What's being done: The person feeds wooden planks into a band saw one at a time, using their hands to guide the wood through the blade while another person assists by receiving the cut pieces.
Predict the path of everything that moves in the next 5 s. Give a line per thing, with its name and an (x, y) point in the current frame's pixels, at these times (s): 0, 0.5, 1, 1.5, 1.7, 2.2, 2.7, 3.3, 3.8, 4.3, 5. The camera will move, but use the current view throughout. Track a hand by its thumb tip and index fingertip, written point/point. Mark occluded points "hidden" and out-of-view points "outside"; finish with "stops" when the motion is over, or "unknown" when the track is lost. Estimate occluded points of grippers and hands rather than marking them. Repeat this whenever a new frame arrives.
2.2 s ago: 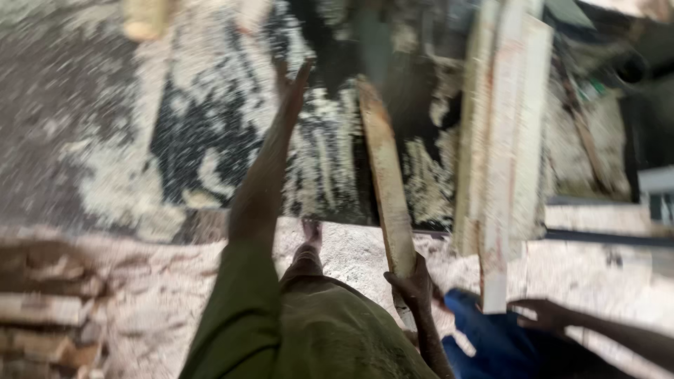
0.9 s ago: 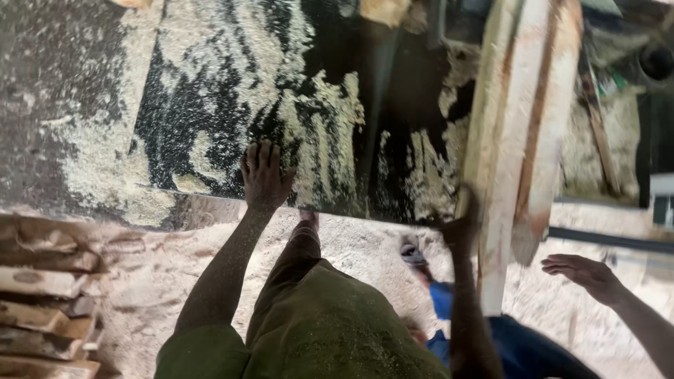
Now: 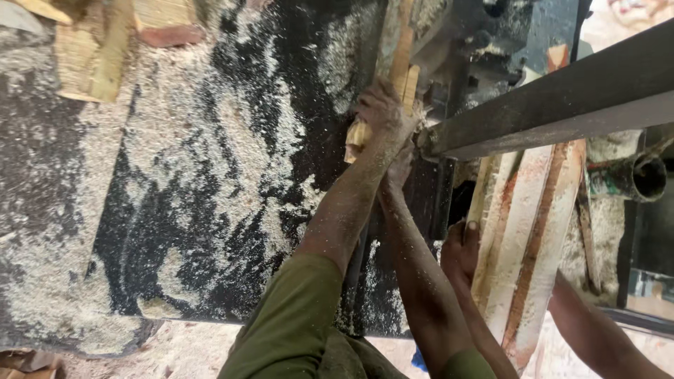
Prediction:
yellowish bark-edged timber: (385, 68) (388, 98) (390, 148) (377, 243) (360, 231) (318, 116) outside stops
reddish-ended bark-edged timber: (463, 78) (463, 78) (463, 78) (463, 78) (463, 78) (463, 78) (463, 78) (463, 78) (463, 78) (463, 78) (381, 38)
pale yellow plank: hidden hidden hidden (405, 241) (399, 230) (420, 283) (441, 269) (514, 208) stops
reddish bark slab with pointed end: hidden (259, 148) (259, 148) (259, 148) (259, 148) (259, 148) (239, 160) (296, 246) (552, 230) (584, 235) (584, 235)
left hand: (415, 116)/(382, 74) (393, 105)/(380, 101) (387, 190)/(372, 166) (364, 316)/(359, 299) (362, 299)/(349, 278) (323, 170)/(306, 157) (250, 212)/(222, 189) (305, 317)/(265, 278) (377, 312)/(369, 268) (300, 260)/(281, 238) (384, 114)/(353, 89)
right hand: (402, 164)/(423, 160) (382, 184)/(416, 174) (352, 241)/(398, 223) (378, 324)/(384, 292) (408, 310)/(400, 294) (417, 347)/(432, 323) (409, 337)/(446, 309) (411, 269)/(426, 248) (497, 256)/(543, 236) (524, 199)/(567, 188) (363, 140)/(396, 113)

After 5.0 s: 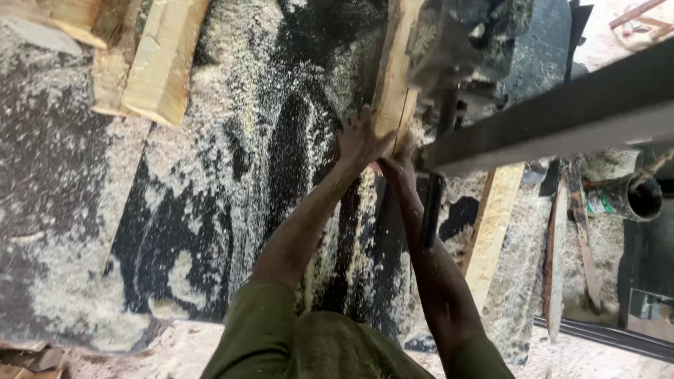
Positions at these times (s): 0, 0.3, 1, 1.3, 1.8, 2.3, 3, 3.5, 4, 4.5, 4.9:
yellowish bark-edged timber: (168, 55) (168, 55) (168, 55) (168, 55) (168, 55) (168, 55) (168, 55) (168, 55) (168, 55) (168, 55) (401, 129)
reddish-ended bark-edged timber: (395, 68) (389, 80) (394, 68) (391, 95) (396, 153) (383, 268) (329, 185) (277, 121) stops
orange-brown plank: hidden hidden (413, 84) (409, 116) (417, 165) (409, 283) (399, 317) (464, 285) (500, 226) (498, 234) (498, 234)
pale yellow plank: hidden hidden hidden hidden hidden hidden hidden hidden hidden (427, 126) (418, 141)
left hand: (395, 135)/(368, 111) (407, 135)/(373, 112) (412, 130)/(378, 96) (400, 156)/(374, 126) (404, 199)/(370, 165) (393, 304)/(371, 281) (310, 174)/(312, 189) (309, 244)/(287, 219) (307, 249)/(281, 225) (306, 261)/(281, 240) (414, 175)/(388, 146)
right hand: (375, 157)/(406, 134) (376, 146)/(408, 133) (380, 146)/(410, 143) (374, 177)/(405, 170) (371, 221)/(405, 210) (357, 334)/(398, 306) (385, 341)/(412, 314) (409, 309)/(435, 292) (426, 246)/(460, 231) (378, 291)/(400, 270) (386, 192)/(419, 172)

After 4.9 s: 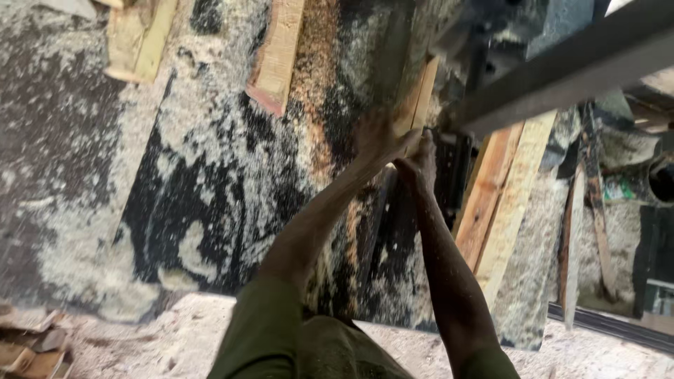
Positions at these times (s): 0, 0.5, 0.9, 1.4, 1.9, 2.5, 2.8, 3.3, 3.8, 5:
yellowish bark-edged timber: (405, 89) (399, 63) (399, 65) (407, 118) (420, 188) (368, 220) (325, 128) (300, 52) stops
reddish-ended bark-edged timber: (277, 53) (277, 53) (277, 53) (277, 53) (277, 53) (277, 53) (277, 53) (277, 53) (277, 53) (412, 23)
pale yellow plank: (423, 95) (417, 87) (418, 79) (422, 110) (428, 145) (410, 256) (408, 265) (536, 192) (541, 165) (542, 204)
left hand: (418, 134)/(392, 105) (408, 109)/(392, 90) (423, 134)/(390, 101) (410, 171)/(384, 140) (407, 215)/(377, 185) (350, 244)/(343, 232) (317, 109)/(299, 95) (320, 221)/(298, 194) (320, 227)/(297, 199) (419, 84)/(396, 65)
right hand: (389, 153)/(422, 135) (394, 139)/(412, 136) (381, 148)/(411, 145) (379, 189)/(405, 182) (366, 241)/(399, 224) (407, 333)/(419, 309) (391, 326)/(423, 301) (471, 261)/(509, 251) (480, 226)/(515, 219) (400, 132)/(409, 127)

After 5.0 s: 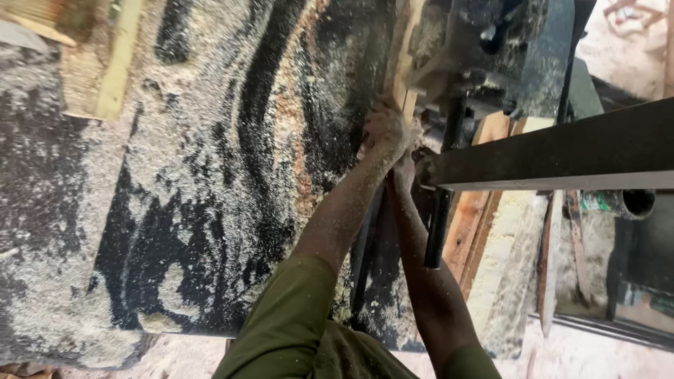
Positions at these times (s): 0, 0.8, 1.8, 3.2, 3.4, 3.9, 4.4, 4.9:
yellowish bark-edged timber: (291, 113) (291, 113) (291, 113) (291, 113) (291, 113) (291, 113) (382, 134) (377, 135)
reddish-ended bark-edged timber: (396, 63) (399, 90) (389, 237) (280, 91) stops
tan plank with pinkish grain: (409, 105) (411, 118) (407, 231) (499, 191) (494, 192) (487, 220) (483, 232) (483, 232)
left hand: (404, 112)/(381, 95) (391, 139)/(373, 128) (391, 289)/(366, 258) (301, 238)/(273, 208) (300, 243)/(270, 214) (287, 267)/(262, 241) (404, 180)/(377, 156) (388, 184)/(376, 157)
right hand: (388, 157)/(396, 151) (377, 180)/(400, 172) (365, 315)/(392, 290) (448, 223)/(479, 205) (443, 227)/(477, 215) (422, 245)/(457, 231) (369, 194)/(393, 182) (369, 207)/(394, 194)

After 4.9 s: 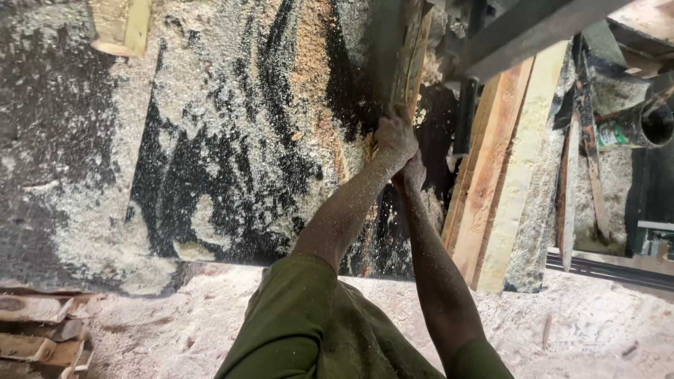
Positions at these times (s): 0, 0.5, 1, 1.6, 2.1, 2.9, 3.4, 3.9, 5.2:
yellowish bark-edged timber: (402, 74) (413, 122) (392, 227) (383, 246) (427, 235) (598, 227) (585, 179) (616, 234) (616, 234)
reddish-ended bark-edged timber: (299, 22) (299, 22) (299, 22) (299, 22) (299, 22) (299, 22) (299, 22) (426, 28) (431, 62)
yellow plank with orange patch: (417, 74) (425, 105) (411, 224) (546, 174) (552, 186) stops
left hand: (409, 133)/(397, 105) (410, 176)/(395, 143) (386, 263)/(377, 245) (360, 264)/(355, 246) (403, 296)/(404, 267) (551, 248)/(545, 200) (330, 251)/(320, 239) (429, 99)/(405, 74) (418, 141)/(400, 113)
right hand: (388, 158)/(414, 145) (382, 195)/(408, 180) (394, 293)/(405, 269) (481, 229)/(509, 222) (403, 267)/(420, 235) (530, 257)/(559, 242) (544, 225)/(578, 213) (422, 130)/(435, 110) (394, 151)/(416, 140)

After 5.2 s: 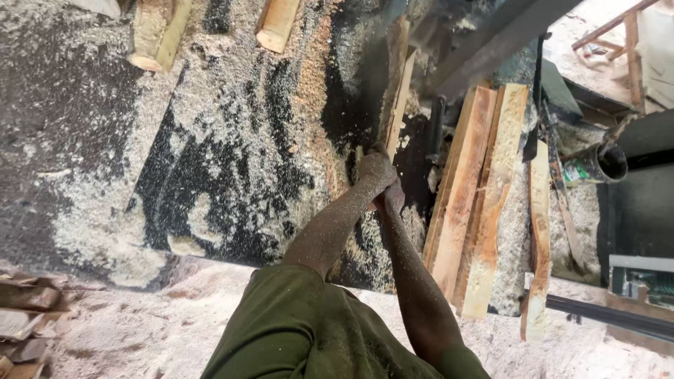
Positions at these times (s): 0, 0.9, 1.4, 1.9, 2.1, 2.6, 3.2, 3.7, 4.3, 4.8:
reddish-ended bark-edged timber: (392, 95) (344, 220) (323, 223) (366, 230) (383, 257) (527, 239) (543, 208) stops
light tan plank: (400, 111) (387, 246) (466, 195) (469, 182) stops
pinkish-brown timber with saw cut: hidden hidden hidden hidden (403, 60) (403, 60) (403, 60) (381, 76) (382, 90) (386, 109)
left hand: (391, 168)/(374, 145) (346, 282)/(329, 260) (302, 274)/(305, 273) (372, 296)/(367, 284) (369, 328)/(364, 309) (321, 299)/(316, 288) (332, 245)/(323, 237) (394, 146)/(369, 121) (386, 155)/(371, 120) (375, 152)/(366, 135)
right hand: (372, 180)/(390, 172) (371, 316)/(393, 292) (429, 249)/(465, 239) (349, 258)/(369, 236) (373, 302)/(391, 273) (486, 282)/(505, 277) (480, 205)/(511, 191) (367, 162)/(379, 154) (361, 162)/(375, 157) (358, 192)/(379, 184)

